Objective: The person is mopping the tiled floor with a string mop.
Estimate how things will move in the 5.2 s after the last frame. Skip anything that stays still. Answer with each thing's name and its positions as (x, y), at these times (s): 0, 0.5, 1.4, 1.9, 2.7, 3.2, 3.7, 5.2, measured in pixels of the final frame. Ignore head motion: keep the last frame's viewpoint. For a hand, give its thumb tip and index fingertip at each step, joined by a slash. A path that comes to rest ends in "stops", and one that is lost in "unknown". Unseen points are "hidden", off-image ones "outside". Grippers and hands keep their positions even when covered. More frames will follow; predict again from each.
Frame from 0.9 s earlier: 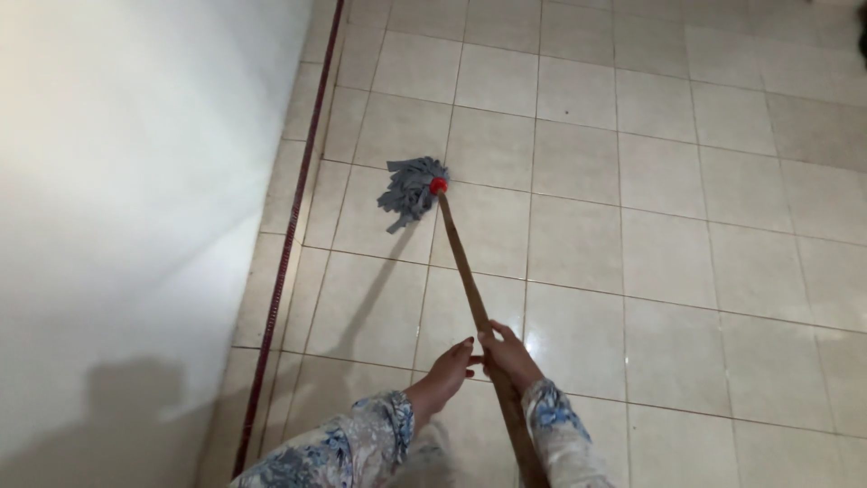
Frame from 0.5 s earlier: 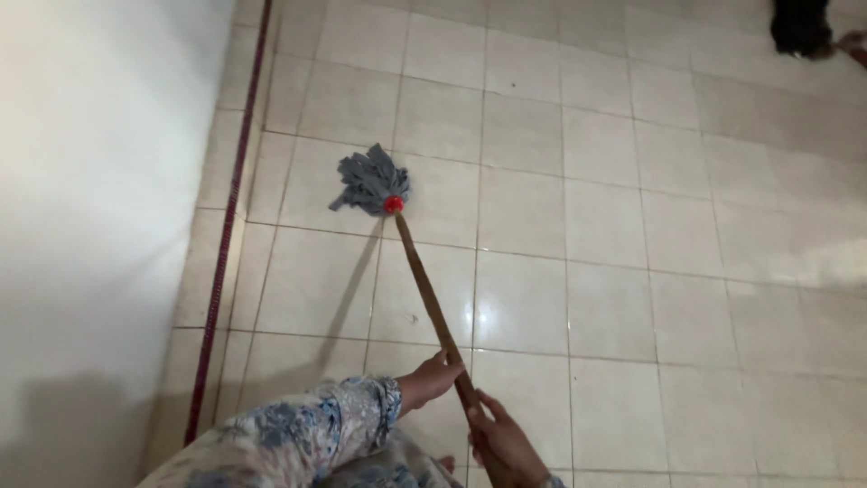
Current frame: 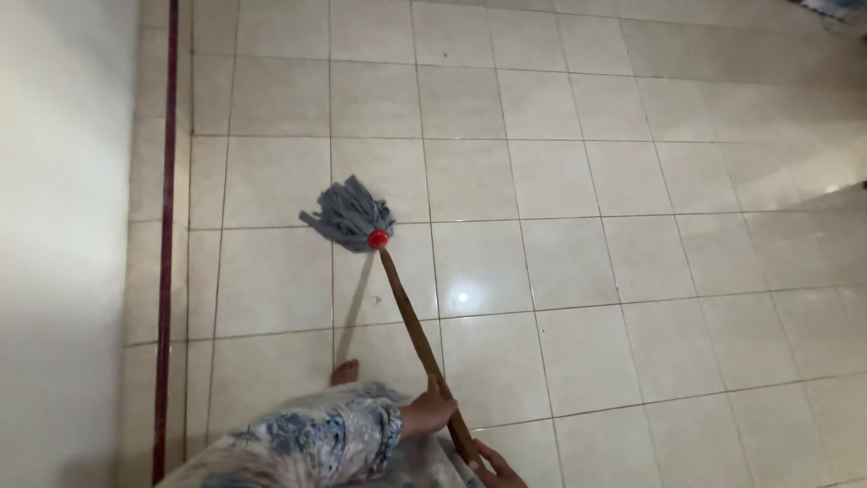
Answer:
grey string mop with wooden handle: (409, 316) (425, 291) (417, 270) (440, 363) (385, 291) (359, 269) (387, 331) (371, 296)
left hand: (456, 402)/(426, 373) (452, 377)/(444, 359) (445, 332)/(444, 326) (497, 407)/(495, 395) (424, 342)/(437, 325) (403, 325)/(412, 301) (458, 394)/(475, 376) (401, 389)/(411, 366)
right hand: (469, 463)/(474, 441) (462, 405)/(466, 392) (469, 415)/(474, 381) unknown

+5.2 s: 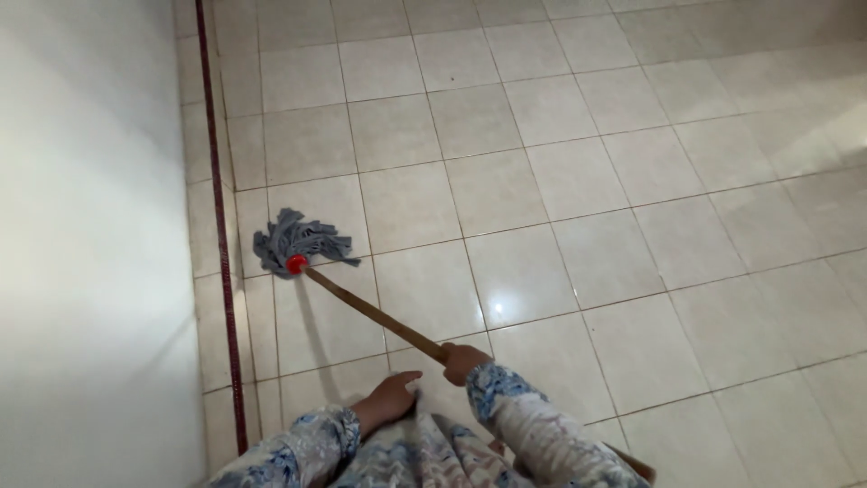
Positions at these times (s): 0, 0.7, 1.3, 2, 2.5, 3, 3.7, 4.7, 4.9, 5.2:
grey string mop with wooden handle: (373, 312) (469, 397) (423, 364) (386, 286) (446, 332) (475, 375) (406, 300) (408, 371) (405, 392) (397, 345)
left hand: (414, 395)/(420, 372) (496, 453)/(503, 426) (476, 409)/(482, 381) (426, 374)/(424, 353) (479, 400)/(478, 378) (519, 439)/(517, 418) (441, 382)/(439, 361) (478, 439)/(486, 396) (476, 427)/(469, 412) (453, 363)/(448, 352)
right hand: (447, 370)/(444, 353) outside/(593, 479) (534, 453)/(532, 432) (469, 340)/(477, 334) (587, 419)/(596, 419) outside (478, 363)/(491, 356) (522, 460)/(513, 436) (492, 479)/(464, 435) (508, 487)/(522, 409)

